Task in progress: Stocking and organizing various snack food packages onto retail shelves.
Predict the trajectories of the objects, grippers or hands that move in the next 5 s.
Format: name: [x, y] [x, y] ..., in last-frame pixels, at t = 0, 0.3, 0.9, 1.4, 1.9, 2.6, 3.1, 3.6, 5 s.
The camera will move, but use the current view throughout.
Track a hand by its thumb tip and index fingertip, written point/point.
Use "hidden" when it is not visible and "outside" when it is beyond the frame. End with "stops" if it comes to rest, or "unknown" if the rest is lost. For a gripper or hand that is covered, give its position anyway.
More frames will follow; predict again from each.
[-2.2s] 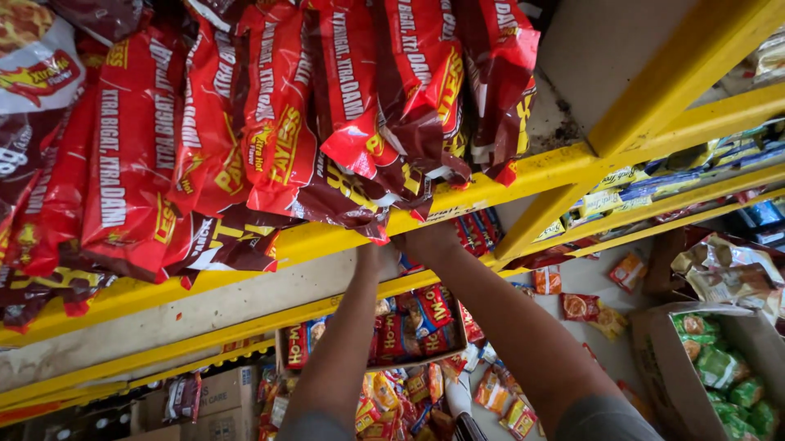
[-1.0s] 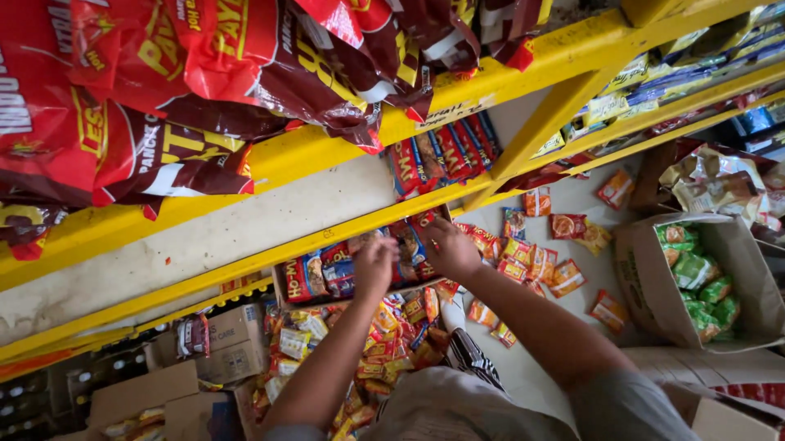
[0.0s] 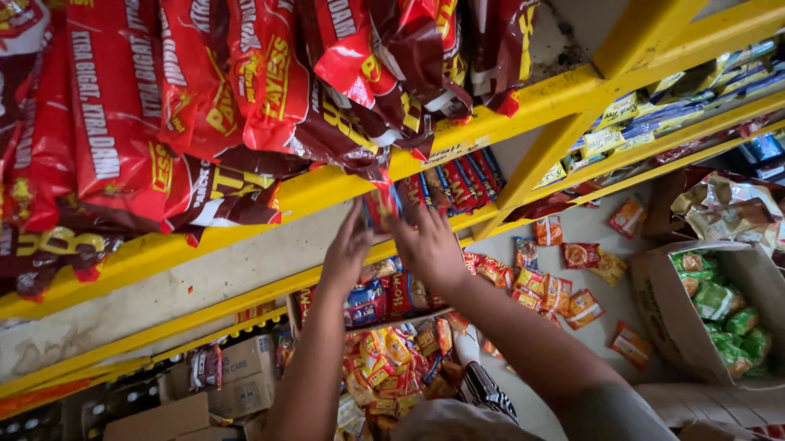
red and blue Ho-Mi noodle packet: [383, 206] [388, 197] [415, 191] [429, 181] [429, 181] [429, 181] hidden hidden hidden
red and blue Ho-Mi noodle packet: [364, 303] [364, 303] [364, 303] [364, 303] [360, 298] [362, 212] [364, 238] [355, 246] [319, 250]
left hand: [372, 231]/[358, 205] [387, 223]/[379, 201] [330, 282]/[331, 272] [339, 299]/[319, 291] [358, 299]/[346, 285] [371, 234]/[358, 209] [384, 238]/[365, 219] [357, 300]/[343, 289] [334, 240]/[327, 228]
right hand: [399, 235]/[389, 217] [392, 227]/[386, 213] [392, 217]/[386, 198] [370, 296]/[360, 276] [371, 307]/[350, 289] [382, 212]/[386, 181] [371, 213]/[363, 195] [372, 218]/[365, 192] [370, 201]/[360, 188]

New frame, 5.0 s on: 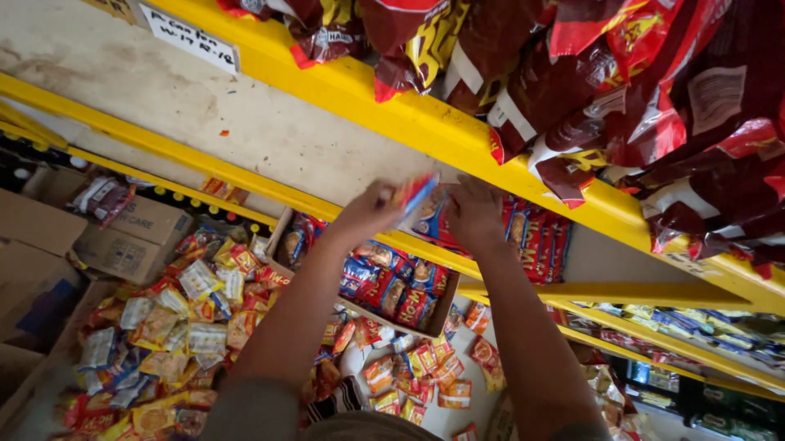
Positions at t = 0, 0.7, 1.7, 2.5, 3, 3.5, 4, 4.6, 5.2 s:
red and blue Ho-Mi noodle packet: [415, 196] [474, 186] [468, 182] [468, 182] [468, 182] hidden hidden hidden hidden
red and blue Ho-Mi noodle packet: hidden hidden hidden [344, 282] [405, 191] [434, 172] [433, 174] [412, 168] [412, 168]
red and blue Ho-Mi noodle packet: hidden hidden hidden hidden [361, 279] [361, 279] [361, 279] [374, 279] [407, 226]
left hand: [403, 211]/[396, 195] [471, 187]/[468, 171] [375, 239]/[375, 224] [334, 273]/[326, 273] [383, 215]/[376, 185] [444, 212]/[440, 187] [328, 240]/[330, 236] [366, 289]/[361, 272] [387, 232]/[384, 206]
right hand: [449, 205]/[449, 187] [479, 178]/[485, 171] [442, 212]/[439, 199] [406, 268]/[402, 260] [421, 195]/[456, 162] [444, 171]/[447, 152] [436, 187]/[443, 157] [429, 223]/[432, 198] [422, 246]/[408, 214]

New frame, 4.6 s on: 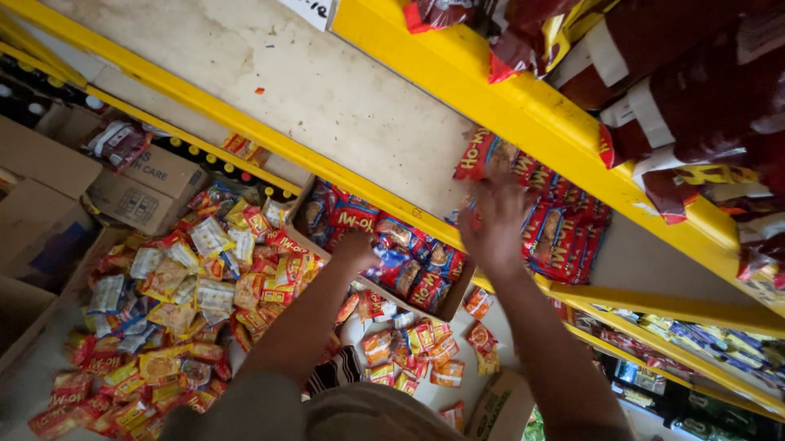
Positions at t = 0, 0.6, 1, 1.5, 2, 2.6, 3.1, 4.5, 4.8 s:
red and blue Ho-Mi noodle packet: [388, 254] [444, 209] [458, 195] [458, 209] stops
red and blue Ho-Mi noodle packet: hidden hidden hidden hidden [338, 201] [322, 206] [387, 167] [499, 135] [481, 138]
red and blue Ho-Mi noodle packet: hidden hidden hidden hidden hidden hidden hidden [361, 212] [356, 249]
left hand: [375, 262]/[371, 243] [416, 210]/[416, 182] [430, 236]/[436, 203] [439, 231]/[439, 189] [347, 194]/[344, 194] [317, 220]/[310, 220] [412, 184]/[405, 179] [358, 207]/[349, 215] [348, 237]/[344, 240]
right hand: [462, 206]/[471, 181] [452, 230]/[445, 194] [446, 225]/[450, 179] [454, 159]/[478, 127] [460, 163]/[482, 126] [457, 165]/[480, 129] [421, 155]/[459, 136] [452, 153]/[474, 112] [467, 147]/[478, 116]

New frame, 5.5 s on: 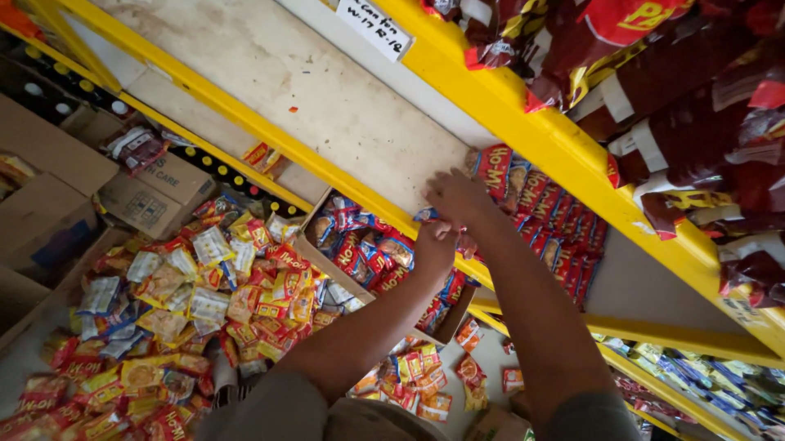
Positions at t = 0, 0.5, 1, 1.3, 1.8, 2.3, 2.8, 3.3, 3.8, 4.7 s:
red and blue Ho-Mi noodle packet: [444, 220] [443, 223] [444, 223] [445, 219] [447, 217] [451, 218] [451, 211] [472, 209] stops
red and blue Ho-Mi noodle packet: hidden hidden hidden hidden hidden hidden [332, 219] [427, 176] [463, 149] [462, 156]
left hand: [455, 230]/[457, 233] [336, 211]/[336, 212] [344, 220]/[333, 206] [334, 224]/[323, 211] [343, 210]/[336, 199] [385, 175]/[388, 162] [349, 239]/[342, 223] [425, 176]/[413, 168] [461, 142]/[459, 136] [471, 200]/[454, 168]
right hand: [428, 193]/[430, 184] [434, 202]/[438, 173] [437, 202]/[441, 173] [436, 199]/[441, 172] [440, 201]/[443, 171] [462, 186]/[476, 154] [469, 183]/[475, 163] [517, 181]/[517, 171] [527, 191]/[530, 173] [469, 156]/[471, 130]

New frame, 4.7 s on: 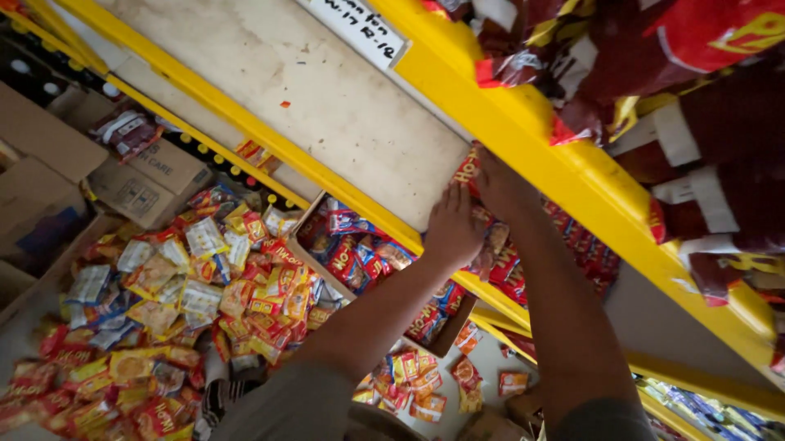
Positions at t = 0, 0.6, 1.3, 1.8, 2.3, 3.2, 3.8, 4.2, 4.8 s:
red and blue Ho-Mi noodle packet: hidden hidden [339, 218] [431, 236] [467, 214] [464, 206] [453, 207] stops
left hand: [477, 219]/[460, 185] [378, 221]/[378, 208] [367, 234]/[362, 221] [421, 218]/[417, 198] [459, 193]/[447, 171] [454, 199]/[443, 173] [385, 277]/[384, 276] [371, 274]/[370, 271] [377, 274]/[371, 249]
right hand: [476, 173]/[479, 146] [502, 186]/[504, 177] [436, 291]/[438, 281] [458, 284]/[464, 272] [452, 254]/[475, 237] [442, 298]/[449, 286] [397, 301]/[408, 299] [406, 295]/[405, 298] [408, 310]/[420, 296]

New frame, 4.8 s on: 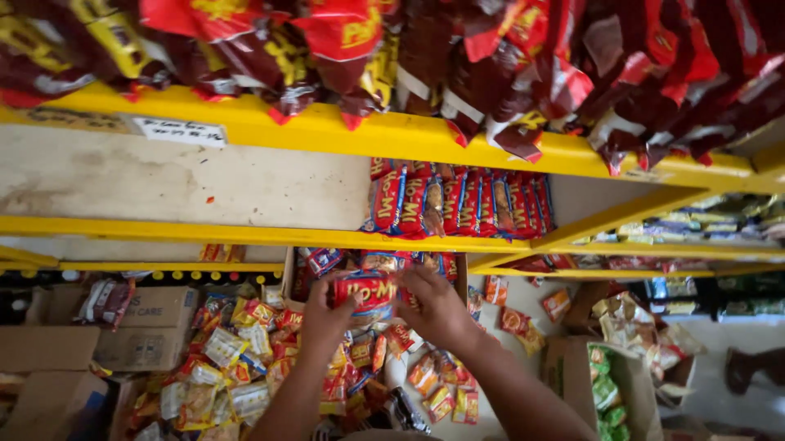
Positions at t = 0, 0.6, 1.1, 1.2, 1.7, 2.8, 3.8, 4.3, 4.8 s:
red and blue Ho-Mi noodle packet: [365, 295] [369, 164] [365, 168] [367, 172] [381, 166] [381, 166] hidden hidden hidden
red and blue Ho-Mi noodle packet: hidden hidden hidden hidden [354, 285] [363, 231] [379, 199] [371, 193] [371, 193]
red and blue Ho-Mi noodle packet: hidden hidden hidden hidden hidden hidden [435, 296] [435, 280] [422, 272]
left hand: [358, 294]/[344, 276] [361, 221]/[348, 197] [382, 242]/[370, 213] [350, 238]/[349, 221] [349, 264]/[348, 267] [340, 199]/[338, 196] [378, 174]/[375, 159] [327, 218]/[325, 201] [337, 286]/[352, 288]
right hand: [389, 308]/[393, 292] [375, 150]/[383, 136] [368, 167]/[364, 136] [369, 173]/[365, 141] [426, 287]/[420, 280] [377, 264]/[380, 256] [437, 300]/[444, 289] [445, 265]/[454, 254] [441, 277]/[440, 277]

